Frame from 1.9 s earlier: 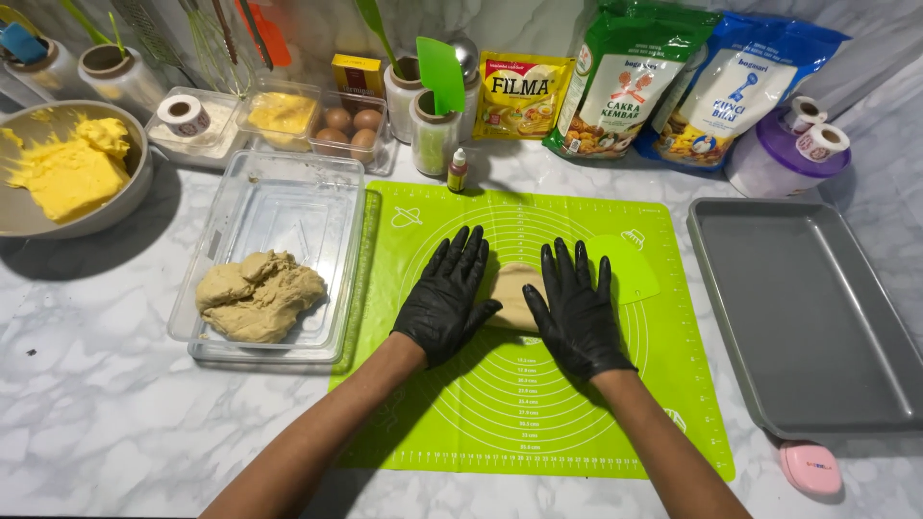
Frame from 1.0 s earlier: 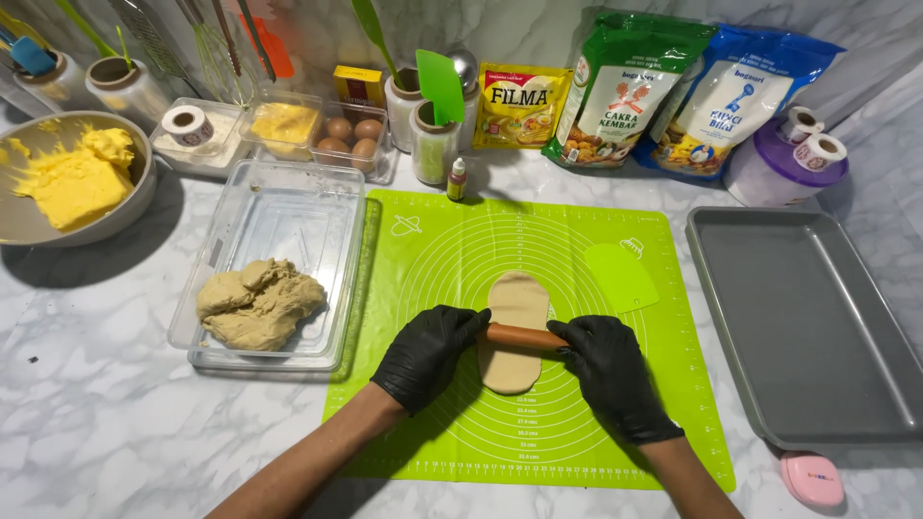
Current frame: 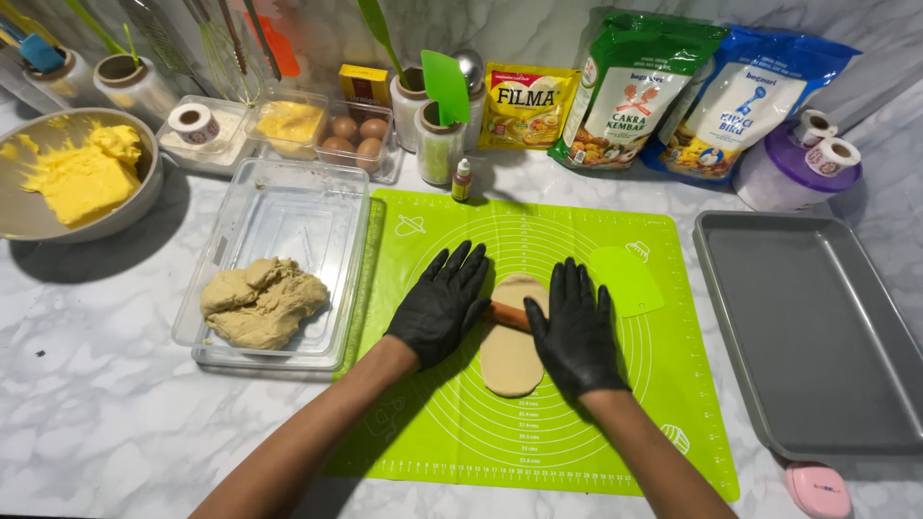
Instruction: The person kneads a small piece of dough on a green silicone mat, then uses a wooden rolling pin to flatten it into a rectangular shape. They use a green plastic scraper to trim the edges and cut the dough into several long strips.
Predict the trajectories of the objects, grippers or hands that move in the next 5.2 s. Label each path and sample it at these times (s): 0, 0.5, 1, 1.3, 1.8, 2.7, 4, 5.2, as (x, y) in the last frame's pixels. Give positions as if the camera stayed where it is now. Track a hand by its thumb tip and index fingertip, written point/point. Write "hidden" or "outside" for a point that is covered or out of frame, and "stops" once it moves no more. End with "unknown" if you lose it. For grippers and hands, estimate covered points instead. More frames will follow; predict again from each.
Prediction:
wooden rolling pin: (511, 316) (504, 337) (515, 302) (522, 293) (521, 303) (513, 345) (560, 336) (670, 348)
left hand: (488, 303)/(489, 266) (475, 351)/(475, 305) (507, 289)/(501, 247) (515, 266)/(504, 226) (510, 284)/(502, 244) (498, 292)/(492, 247) (502, 326)/(519, 281) (516, 308)/(523, 291)
right hand: (526, 302)/(558, 268) (515, 344)/(535, 292) (515, 275)/(540, 232) (521, 254)/(542, 213) (524, 266)/(552, 228) (529, 286)/(553, 247) (609, 373)/(608, 338) (530, 308)/(533, 293)

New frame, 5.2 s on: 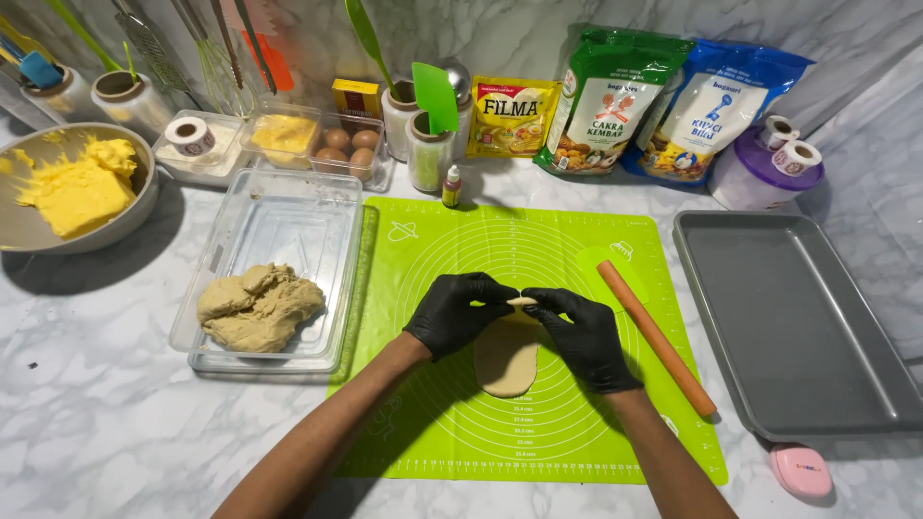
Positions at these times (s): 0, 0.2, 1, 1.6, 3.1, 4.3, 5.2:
wooden rolling pin: (656, 339) (656, 339) (656, 339) (656, 339) (520, 344) (616, 353) (629, 354)
flattened dough sheet: (506, 347) (511, 358) (536, 330) (527, 325) (515, 315) stops
left hand: (509, 308)/(516, 291) (512, 332)/(520, 319) (528, 298)/(532, 280) (531, 299)/(543, 265) (487, 379)/(495, 318) (516, 406)/(532, 341) (517, 414)/(529, 353)
right hand: (523, 308)/(525, 293) (535, 333)/(532, 321) (558, 293)/(555, 275) (554, 254)/(551, 241) (535, 364)/(550, 310) (608, 377)/(624, 370) (627, 271)/(636, 246)

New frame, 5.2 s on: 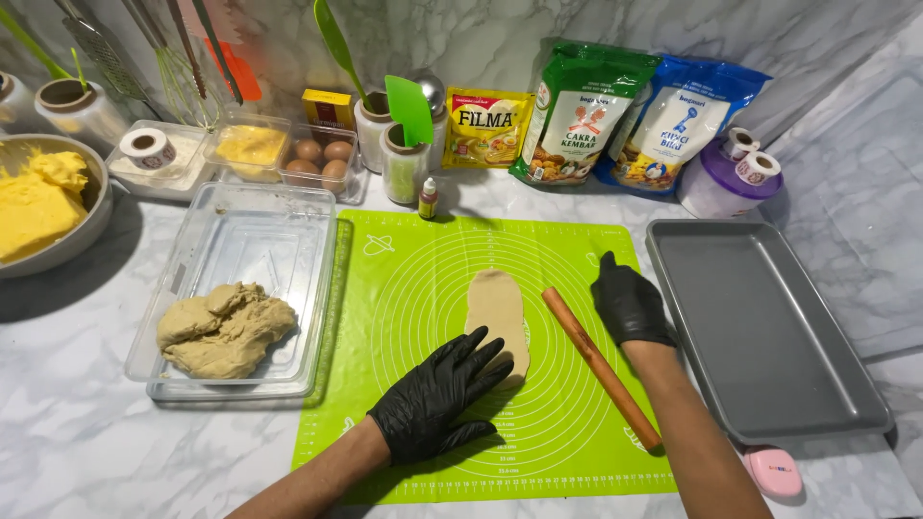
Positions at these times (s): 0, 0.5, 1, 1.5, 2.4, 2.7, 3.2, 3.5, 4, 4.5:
wooden rolling pin: (601, 368) (601, 368) (601, 368) (656, 319) (658, 337) stops
green plastic dough scraper: (591, 277) (621, 271) (603, 295) (606, 296) (588, 285) (574, 275) (543, 328) (519, 350) (484, 355) (508, 273)
left hand: (498, 431)/(509, 368) (492, 412)/(502, 353) (481, 393)/(490, 338) (479, 388)/(487, 335) (473, 373)/(478, 323) (471, 372)/(478, 325) (434, 336)/(438, 294) (430, 334)/(429, 295) (422, 334)/(433, 290) (414, 330)/(422, 289)
right hand: (602, 280)/(610, 254) (622, 272)/(618, 266) (613, 299)/(646, 268) (633, 323)/(652, 309) (564, 302)/(602, 279) (564, 302)/(595, 256) (535, 345)/(540, 330) (508, 375)/(524, 355) (506, 367)/(499, 353) (510, 293)/(514, 269)

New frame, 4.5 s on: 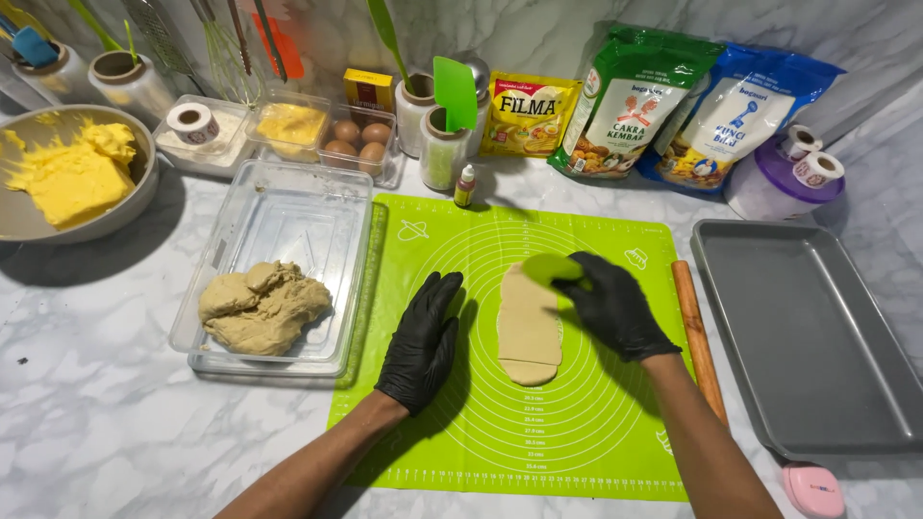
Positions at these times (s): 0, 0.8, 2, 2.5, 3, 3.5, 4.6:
green plastic dough scraper: (552, 270) (507, 263) (617, 268) (617, 268) (617, 268) (617, 268) (587, 258)
small dough trimming: (529, 373) (529, 373) (548, 372) (472, 296) (459, 274) (447, 249) (438, 252)
small dough trimming: hidden hidden (524, 270) (545, 249) (468, 268) (453, 250) (446, 252)
left hand: (449, 321)/(460, 281) (458, 326)/(464, 284) (530, 369)/(530, 368) (468, 294)/(463, 281) (459, 273)/(454, 256) (458, 258)/(453, 250) (500, 334)/(514, 298)
right hand: (548, 289)/(554, 265) (526, 278)/(521, 261) (538, 264)/(531, 256) (557, 248)/(557, 233) (474, 264)/(479, 249) (468, 282)/(449, 262) (571, 272)/(619, 252)

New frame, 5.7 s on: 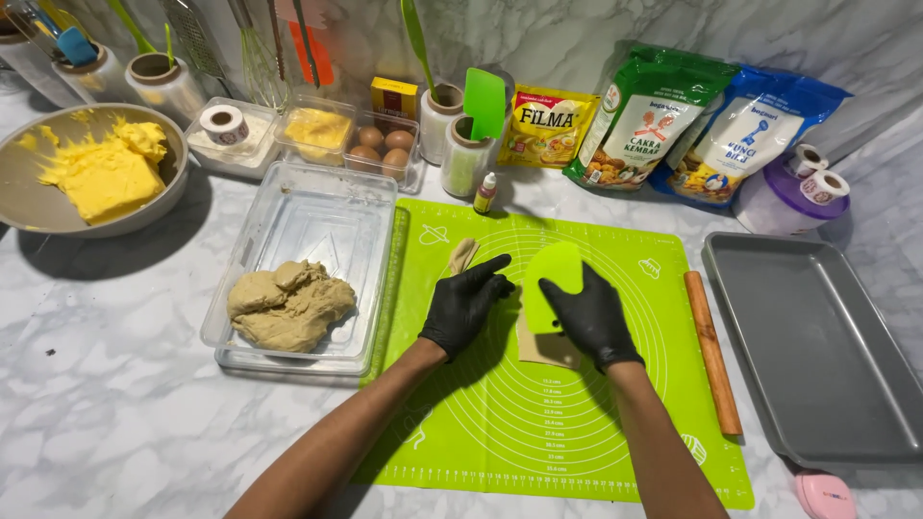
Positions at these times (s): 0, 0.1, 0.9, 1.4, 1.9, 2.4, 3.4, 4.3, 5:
green plastic dough scraper: (552, 284) (561, 272) (536, 277) (534, 280) (535, 300) (544, 273) (529, 310) (605, 314) (635, 320)
left hand: (503, 276)/(509, 249) (492, 286)/(505, 262) (485, 292)/(503, 265) (486, 294)/(504, 270) (487, 294)/(505, 270) (514, 316)/(520, 289) (521, 312)/(523, 293) (515, 320)/(527, 297) (511, 337)/(517, 320)
right hand: (535, 281)/(555, 274) (545, 271)/(563, 261) (540, 283)/(546, 269) (529, 288)/(556, 259) (530, 298)/(544, 275) (539, 272)/(549, 262) (523, 306)/(548, 289) (594, 305)/(609, 302) (621, 311)/(631, 306)

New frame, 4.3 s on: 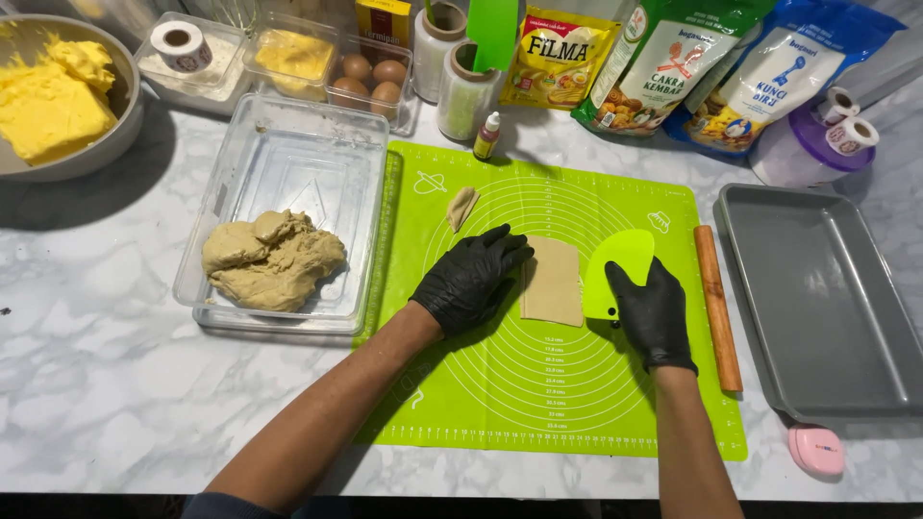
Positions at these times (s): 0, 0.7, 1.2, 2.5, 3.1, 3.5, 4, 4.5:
green plastic dough scraper: (616, 272) (645, 278) (608, 249) (598, 246) (600, 294) (599, 294) (600, 290) (594, 268)
left hand: (516, 277)/(529, 253) (512, 295)/(519, 277) (516, 300)/(525, 272) (519, 289)/(521, 282) stops
right hand: (604, 263)/(618, 259) (632, 269)/(640, 264) (601, 260)/(621, 228) (596, 244)/(617, 234) (583, 286)/(615, 278) (584, 287)/(616, 277) (593, 292)/(618, 285) (584, 273)/(611, 263)

